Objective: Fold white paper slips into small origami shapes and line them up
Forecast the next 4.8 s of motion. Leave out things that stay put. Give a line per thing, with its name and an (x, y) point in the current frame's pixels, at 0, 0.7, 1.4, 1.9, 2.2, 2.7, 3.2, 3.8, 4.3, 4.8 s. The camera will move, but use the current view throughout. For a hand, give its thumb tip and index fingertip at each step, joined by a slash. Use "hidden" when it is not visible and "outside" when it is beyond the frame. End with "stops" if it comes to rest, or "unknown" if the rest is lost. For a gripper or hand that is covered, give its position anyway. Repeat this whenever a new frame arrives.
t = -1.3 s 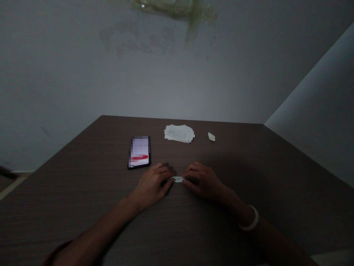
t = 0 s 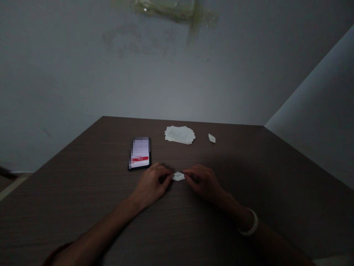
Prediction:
left hand: (171, 177)/(174, 178) (171, 175)/(174, 176) (174, 177)/(173, 185) (176, 177)/(172, 186) (173, 175)/(176, 176) (172, 177)/(177, 174) (171, 175)/(171, 179) (172, 176)/(169, 182) (176, 179)/(174, 181) (174, 175)/(174, 181)
right hand: (187, 176)/(182, 174) (186, 178)/(182, 172) (187, 174)/(181, 174) (186, 179)/(184, 181) (189, 173)/(188, 175) (190, 174)/(187, 172) (189, 175)/(188, 173) (188, 174)/(186, 173) stops

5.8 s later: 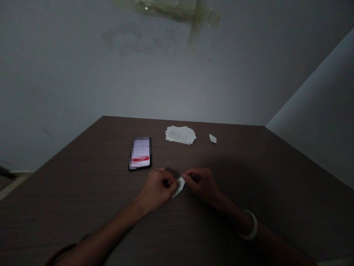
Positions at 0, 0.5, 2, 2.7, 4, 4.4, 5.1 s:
small folded white paper shape: (179, 186) (179, 185) (180, 181) (179, 178) (219, 138) (216, 136) (219, 138)
left hand: (176, 181)/(173, 192) (175, 181)/(174, 189) (177, 181)/(174, 187) (173, 179)/(172, 182) (174, 185)/(179, 176) (174, 185)/(179, 176) (173, 186)/(178, 179)
right hand: (184, 176)/(183, 179) (185, 181)/(181, 177) (185, 178)/(184, 179) (186, 180)/(183, 181) (224, 139)/(225, 143) (215, 138)/(215, 141) (183, 141)/(183, 141)

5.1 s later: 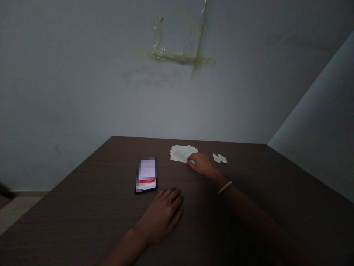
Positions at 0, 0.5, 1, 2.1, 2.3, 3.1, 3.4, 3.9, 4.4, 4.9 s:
white printed paper slip: (183, 154) (184, 154) (181, 175) (183, 186) (182, 185) (189, 192) (186, 196) (187, 203) stops
left hand: (181, 211)/(185, 203) (179, 208)/(183, 201) (170, 193)/(174, 188) (177, 202)/(178, 205) (179, 202)/(180, 203) (182, 202)/(184, 198) (181, 205)/(177, 175) (183, 214)/(188, 191) (183, 214)/(188, 210) (180, 204)/(183, 197)
right hand: (189, 161)/(188, 161) (191, 162)/(190, 161) (195, 182)/(193, 182) (200, 190)/(196, 186) (202, 183)/(203, 182) (197, 188)/(199, 192) (195, 191)/(199, 196) (198, 195)/(192, 193) (193, 199)/(192, 199) (195, 201)/(194, 197)

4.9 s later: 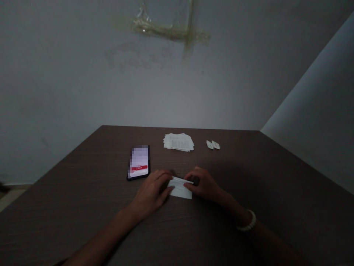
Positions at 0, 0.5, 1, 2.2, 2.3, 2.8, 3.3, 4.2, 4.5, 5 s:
white printed paper slip: (180, 188) (180, 186) (180, 180) (185, 184) (185, 184) (184, 186) (184, 186) (184, 186) (184, 186) (183, 192)
left hand: (171, 188)/(174, 182) (168, 182)/(169, 175) (170, 181)/(171, 181) (175, 186)/(174, 185) (174, 185)/(174, 186) (175, 184)/(174, 184) (173, 182)/(173, 180) (172, 182)/(173, 180) (173, 181)/(173, 182) (173, 182)/(173, 186)
right hand: (187, 185)/(186, 182) (187, 184)/(185, 180) (187, 179)/(185, 174) (183, 179)/(182, 170) (183, 179)/(183, 170) (183, 181)/(182, 172) (183, 181)/(182, 171) (182, 181)/(182, 172) (182, 182)/(181, 173) (184, 179)/(183, 180)

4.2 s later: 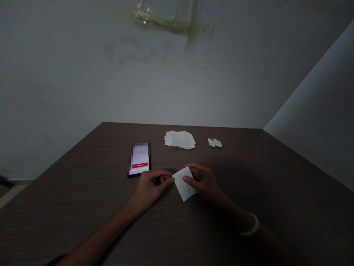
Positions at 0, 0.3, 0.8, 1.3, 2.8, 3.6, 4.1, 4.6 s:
white printed paper slip: (185, 183) (184, 184) (184, 190) (181, 190) (181, 189) (179, 189) (179, 186) (182, 182)
left hand: (173, 179)/(173, 178) (174, 178)/(174, 180) (174, 179)/(174, 183) (173, 179)/(173, 183) (175, 180)/(175, 186) (174, 179)/(173, 184) (173, 178)/(172, 185) (175, 181)/(175, 187)
right hand: (183, 179)/(182, 169) (183, 179)/(182, 170) (185, 176)/(184, 177) (185, 176)/(185, 179) (188, 173)/(186, 177) (189, 175)/(189, 177) (186, 176)/(187, 177) (188, 171)/(189, 175)

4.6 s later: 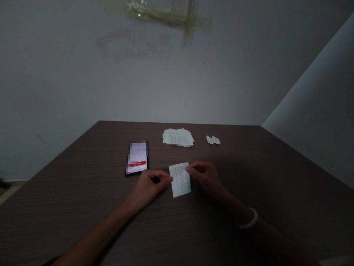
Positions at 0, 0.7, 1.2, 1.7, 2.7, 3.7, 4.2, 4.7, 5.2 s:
white printed paper slip: (180, 180) (179, 179) (178, 177) (179, 178) (178, 173) (176, 170) (177, 167) (175, 167) (173, 174)
left hand: (173, 179)/(173, 185) (175, 179)/(174, 187) (172, 177)/(170, 187) (173, 176)/(170, 188) (173, 178)/(170, 190) (174, 179)/(170, 192) (175, 181)/(170, 192) (172, 174)/(169, 187) (165, 169)/(162, 170)
right hand: (186, 168)/(187, 173) (185, 168)/(187, 173) (185, 170)/(184, 175) (185, 171)/(184, 174) (184, 171)/(184, 174) (184, 173)/(183, 176) (185, 169)/(183, 173) (184, 172)/(183, 175) (183, 176)/(183, 180)

